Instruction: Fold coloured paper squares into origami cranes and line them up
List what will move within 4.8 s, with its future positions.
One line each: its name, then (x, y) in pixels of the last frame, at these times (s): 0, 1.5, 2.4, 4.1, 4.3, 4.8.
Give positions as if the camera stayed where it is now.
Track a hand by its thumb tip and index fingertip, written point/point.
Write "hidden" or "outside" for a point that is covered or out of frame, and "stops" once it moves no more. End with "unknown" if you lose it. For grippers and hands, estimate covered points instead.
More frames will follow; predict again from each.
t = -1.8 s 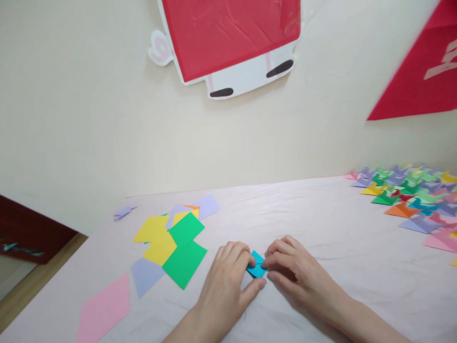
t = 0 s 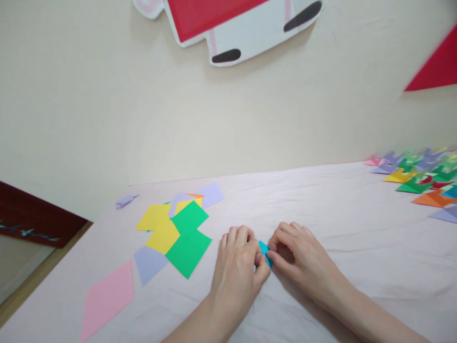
left hand: (254, 256)/(260, 260) (253, 256)/(261, 256) (254, 261)/(262, 256) (258, 267)/(265, 263) (259, 262)/(261, 246) (257, 275)/(279, 270)
right hand: (270, 250)/(273, 256) (274, 255)/(269, 257) (271, 252)/(269, 257) (260, 307)/(244, 264) (275, 261)/(268, 237) (286, 262)/(286, 276)

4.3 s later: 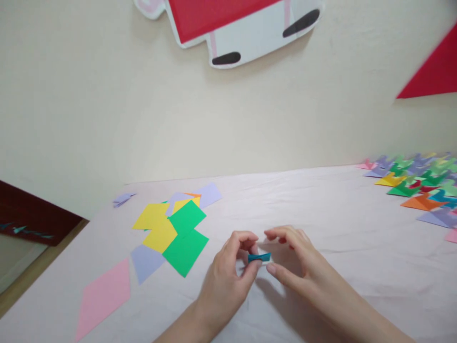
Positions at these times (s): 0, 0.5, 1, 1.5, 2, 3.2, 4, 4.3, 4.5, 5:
blue origami paper: (259, 257) (269, 255) (268, 255) (267, 254) (267, 254) (270, 255) (270, 272) (272, 271) (272, 277) (271, 277)
left hand: (254, 261)/(257, 246) (252, 274)/(274, 269) (259, 284)/(270, 276) (263, 284)/(272, 270) (267, 287)/(273, 270) (268, 288)/(269, 268) (259, 282)/(273, 270) (265, 279)/(271, 275) (273, 283)/(276, 277) (273, 290)/(271, 282)
right hand: (270, 261)/(263, 237) (281, 262)/(281, 275) (277, 257)/(280, 268) (276, 254)/(279, 262) (274, 253)/(278, 262) (274, 258)/(274, 256) (280, 258)/(276, 264) (281, 257)/(278, 266) (283, 277)/(276, 279) (284, 267)/(274, 278)

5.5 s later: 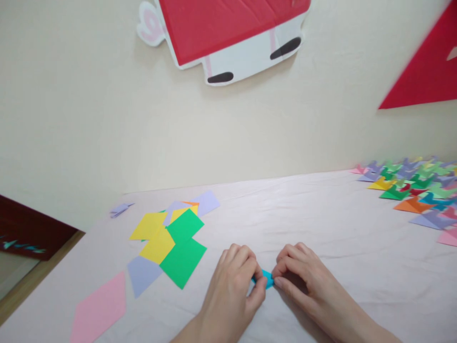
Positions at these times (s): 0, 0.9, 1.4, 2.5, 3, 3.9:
blue origami paper: (266, 278) (270, 278) (271, 276) (264, 281) (267, 288) (248, 277)
left hand: (258, 277)/(260, 285) (253, 276)/(261, 280) (258, 277)/(262, 280) (254, 295)/(262, 276) (255, 296)/(263, 281) (251, 269)/(246, 283)
right hand: (275, 275)/(278, 287) (277, 271)/(275, 279) (274, 279)/(271, 279) (275, 280)/(268, 277) (281, 291)/(267, 286) (287, 277)/(287, 286)

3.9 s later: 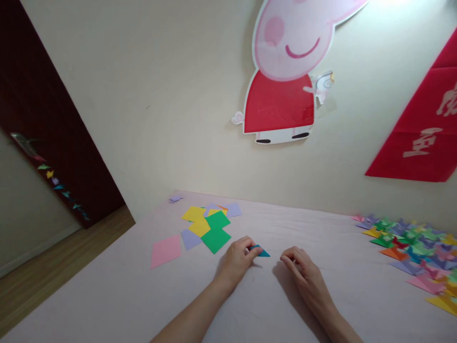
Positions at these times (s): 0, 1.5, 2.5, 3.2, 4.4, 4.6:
blue origami paper: (259, 252) (273, 255) (273, 257) (274, 257) (275, 257) (277, 258)
left hand: (262, 247)/(257, 255) (263, 255)/(271, 256) (265, 250)/(272, 255) (268, 259)/(272, 262) (273, 252)/(272, 253) (271, 254)/(272, 253)
right hand: (283, 256)/(282, 264) (277, 258)/(273, 255) (286, 260)/(280, 255) (280, 257)/(278, 264) (281, 252)/(280, 254) (283, 250)/(280, 254)

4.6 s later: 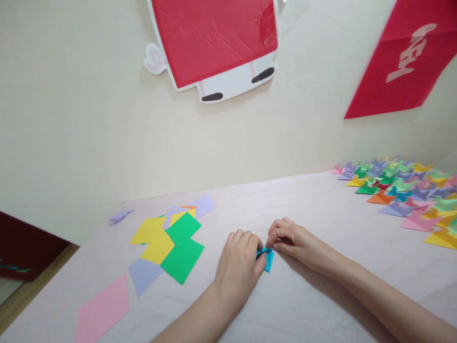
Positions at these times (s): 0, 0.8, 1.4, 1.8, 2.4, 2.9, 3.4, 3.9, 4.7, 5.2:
blue origami paper: (267, 258) (260, 256) (258, 256) (258, 256) (256, 257) (255, 255) (255, 246) (254, 237) (259, 241) (257, 239)
left hand: (259, 253)/(260, 253) (259, 242)/(263, 246) (255, 240)/(260, 245) (252, 248)/(258, 246) (252, 240)/(257, 246) (256, 245)/(259, 246) (252, 231)/(251, 229) (261, 242)/(262, 228) (265, 245)/(268, 237) (262, 232)/(264, 236)
right hand: (272, 244)/(270, 252) (266, 249)/(264, 247) (262, 246)/(262, 248) (265, 245)/(260, 248) (260, 246)/(262, 249) (259, 247)/(261, 248) (257, 238)/(262, 240) (257, 234)/(253, 233) (261, 235)/(253, 238) (260, 232)/(255, 233)

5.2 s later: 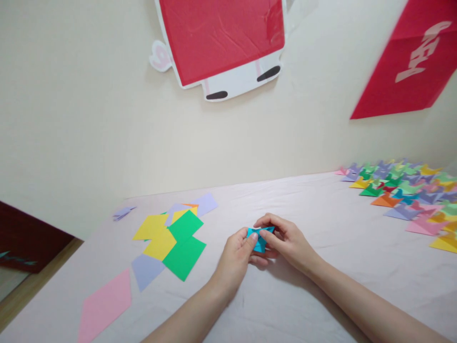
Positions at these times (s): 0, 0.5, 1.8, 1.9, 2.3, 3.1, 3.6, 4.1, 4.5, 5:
blue origami paper: (259, 238) (257, 238) (258, 239) (257, 244) (259, 240) (257, 241) (258, 244) (258, 243) (271, 277) (262, 267)
left hand: (264, 231)/(265, 236) (261, 229)/(260, 237) (255, 234)/(256, 240) (247, 240)/(249, 226) (272, 269)/(265, 245) (276, 270)/(265, 243) (270, 286)/(252, 250) (260, 276)/(252, 250) (255, 263)/(254, 272) (259, 280)/(273, 264)
right hand: (262, 232)/(257, 232) (264, 231)/(268, 236) (263, 223)/(271, 235) (262, 225)/(269, 235) (268, 224)/(267, 227) (266, 226)/(262, 210) (267, 225)/(257, 213) (273, 232)/(257, 236) (258, 237)/(251, 232) (270, 225)/(262, 225)

